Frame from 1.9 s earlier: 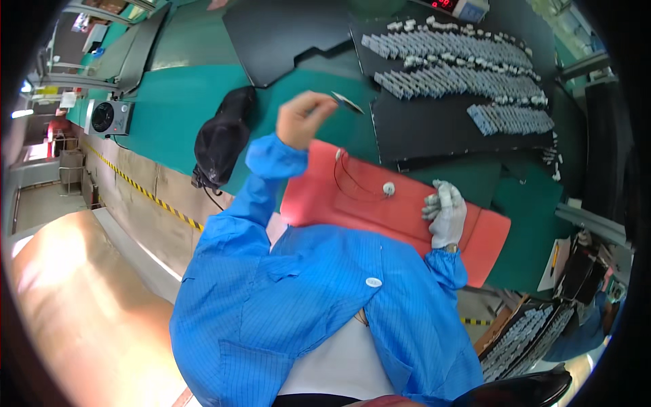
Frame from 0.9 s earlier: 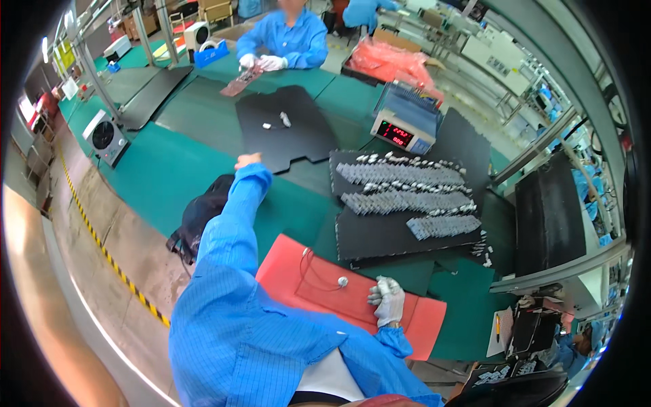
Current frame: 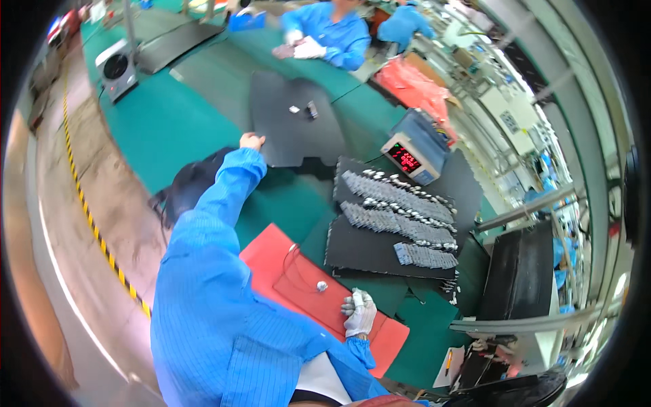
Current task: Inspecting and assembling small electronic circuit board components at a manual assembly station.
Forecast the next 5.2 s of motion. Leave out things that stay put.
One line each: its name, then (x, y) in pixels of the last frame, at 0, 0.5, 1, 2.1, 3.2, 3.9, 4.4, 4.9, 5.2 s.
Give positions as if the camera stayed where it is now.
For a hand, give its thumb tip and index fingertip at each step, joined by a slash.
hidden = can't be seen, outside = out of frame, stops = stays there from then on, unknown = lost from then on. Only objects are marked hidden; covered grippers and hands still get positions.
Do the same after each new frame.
black notched tray sheet: (295, 120) (258, 159) (243, 182) (272, 179) (258, 159) (258, 159) (246, 202) stops
black fabric cap: (191, 185) (191, 185) (191, 185) (191, 185) (175, 153) (175, 147) stops
small LED circuit board with lead: (311, 110) (272, 134) (268, 171) (281, 157) (267, 138) (267, 138) (261, 181) stops
left hand: (264, 136)/(255, 133) (221, 214)/(213, 209) (220, 237)/(211, 221) (248, 223)/(240, 205) (179, 172)/(169, 142) (216, 186)/(215, 177) (231, 258)/(222, 239) (221, 286)/(225, 284) (283, 277)/(292, 268)
right hand: (359, 293)/(354, 291) (361, 292)/(356, 289) (358, 292)/(354, 292) (355, 292)/(352, 291) (265, 218)/(266, 219) (270, 258)/(260, 258) (318, 296)/(307, 289) (407, 307)/(407, 302) (435, 285)/(456, 287)

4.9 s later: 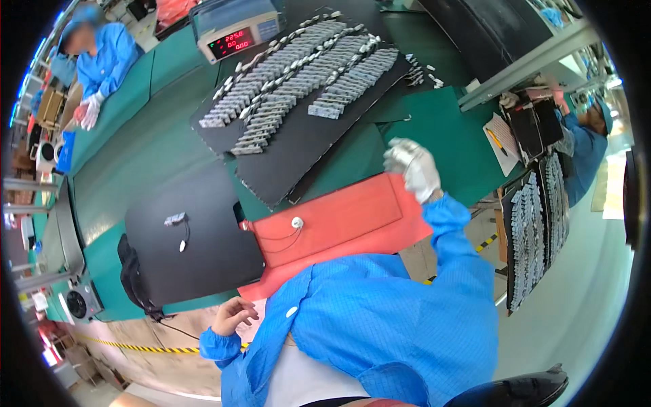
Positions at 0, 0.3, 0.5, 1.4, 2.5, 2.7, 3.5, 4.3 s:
small LED circuit board with lead: hidden hidden hidden hidden (305, 203) (309, 208) (315, 224) (312, 217)
bunch of small LED circuit boards: (419, 71) (419, 71) (419, 71) (388, 52) (274, 187) stops
left hand: (248, 310)/(251, 303) (254, 271)/(255, 251) (260, 265)/(262, 244) (271, 257)/(268, 245) (301, 217)/(298, 208) (299, 218)/(301, 210) (307, 228)/(305, 220) (317, 225)/(314, 215)
right hand: (397, 151)/(393, 144) (409, 94)/(431, 76) (404, 84)/(422, 63) (394, 74)/(397, 53) (332, 196)/(320, 187) (333, 206)/(321, 189) (336, 199)/(347, 219) (337, 195)/(335, 200)

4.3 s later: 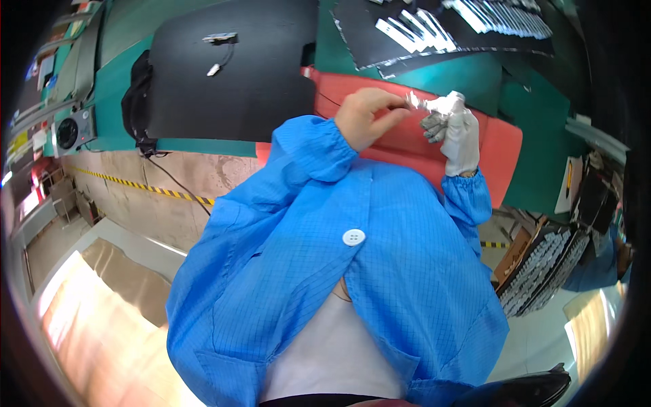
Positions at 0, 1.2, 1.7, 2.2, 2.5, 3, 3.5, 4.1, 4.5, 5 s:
small LED circuit board with lead: (422, 103) (220, 23) stops
small LED circuit board with lead: hidden (402, 61) (427, 47) (455, 64) (463, 74) (475, 82) (516, 116) (442, 85) (418, 100) (413, 114)
small LED circuit board with lead: hidden hidden (419, 58) (433, 64) (439, 75) (445, 86) (391, 40) (399, 31) stops
left hand: (400, 116)/(403, 104) (375, 53)/(394, 36) (391, 33)/(394, 24) (394, 41)/(395, 35) (399, 65)/(403, 65) (401, 68)/(411, 62) (368, 26)/(378, 22) (393, 98)/(396, 90) (380, 100)/(382, 94) (380, 111)/(383, 101)
right hand: (439, 101)/(427, 104) (415, 70)/(422, 64) (435, 66)/(438, 50) (477, 75)/(472, 64) (477, 83)/(470, 70) (493, 94)/(490, 83) (527, 125)/(521, 115) (466, 101)/(444, 86) (423, 123)/(429, 101) (429, 132)/(436, 111)

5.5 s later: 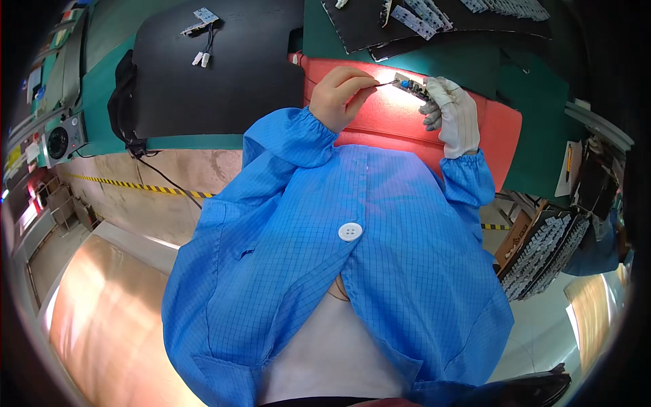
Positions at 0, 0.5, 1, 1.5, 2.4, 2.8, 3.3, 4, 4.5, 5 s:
small LED circuit board with lead: (412, 88) (417, 81) (366, 38) (200, 32) stops
small LED circuit board with lead: (386, 11) (386, 11) (386, 11) (386, 11) (413, 78) (420, 95) (420, 92) (414, 90) (419, 82) (407, 108)
left hand: (370, 92)/(374, 82) (369, 91)/(374, 80) (342, 44)/(344, 40) (189, 49)/(186, 46) (367, 75)/(371, 68) (370, 87)/(373, 79) (372, 89)/(375, 79) (366, 90)/(373, 81) (369, 91)/(375, 81) (399, 100)/(401, 92)
right hand: (431, 80)/(424, 84) (439, 79)/(435, 80) (443, 71)/(431, 67) (387, 34)/(404, 21) (417, 99)/(424, 86) (425, 113)/(438, 89) (427, 111)/(439, 87) (434, 83)/(430, 87) (443, 80)/(436, 83) (442, 68)/(444, 56)

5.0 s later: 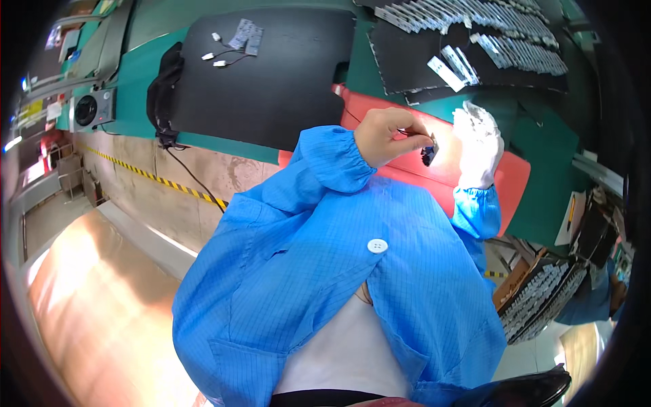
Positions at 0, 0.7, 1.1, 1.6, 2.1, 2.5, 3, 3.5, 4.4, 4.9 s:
small LED circuit board with lead: (429, 151) (259, 46) stops
small LED circuit board with lead: (446, 73) (419, 106) (449, 109) (438, 117) (437, 140) (438, 130) (438, 127) (442, 130) (270, 47) (270, 47)
small LED circuit board with lead: (457, 64) (457, 64) (457, 64) (457, 64) (457, 64) (457, 64) (457, 64) (457, 64) (434, 125) (445, 114)
small LED circuit board with lead: (468, 66) (468, 66) (468, 66) (468, 66) (468, 66) (468, 66) (468, 66) (468, 66) (438, 139) (439, 142)
left hand: (423, 142)/(425, 136) (306, 64)/(301, 46) (405, 109)/(397, 81) (401, 122)/(407, 113) (399, 127)/(401, 118) (397, 132)/(401, 125) (396, 131)/(402, 124) (416, 138)/(419, 130) (391, 111)/(397, 96) (408, 131)/(409, 117)
right hand: (463, 117)/(465, 106) (429, 113)/(432, 103) (467, 121)/(458, 111) (459, 139)/(448, 119) (441, 156)/(453, 131) (455, 133)/(452, 127) (460, 125)/(452, 126) (462, 126)/(458, 116) (461, 137)/(450, 118) (462, 127)/(443, 117)

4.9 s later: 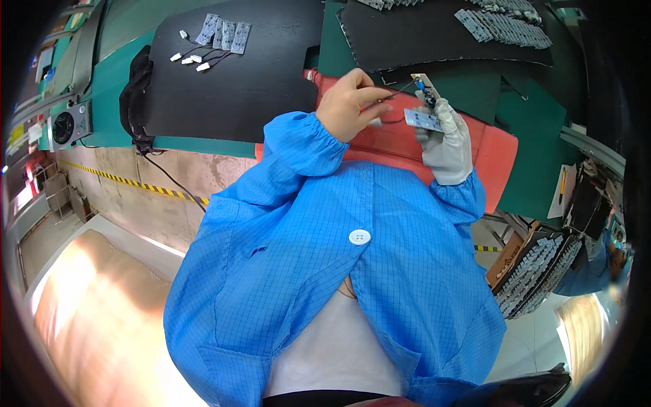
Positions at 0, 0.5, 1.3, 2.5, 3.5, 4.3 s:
small LED circuit board with lead: (426, 91) (417, 115) (420, 113) (422, 106) (248, 36) (247, 34)
small LED circuit board with lead: (422, 120) (414, 144) (417, 141) (431, 150) stops
left hand: (389, 110)/(388, 96) (381, 106)/(387, 97) (375, 105)/(382, 97) (391, 118)/(397, 108) (254, 48)/(223, 35) (252, 42)/(216, 21)
right hand: (445, 104)/(424, 95) (419, 136)/(425, 111) (425, 131)/(431, 107) (441, 109)/(427, 117) (441, 118)/(433, 108) (441, 114)/(433, 107)

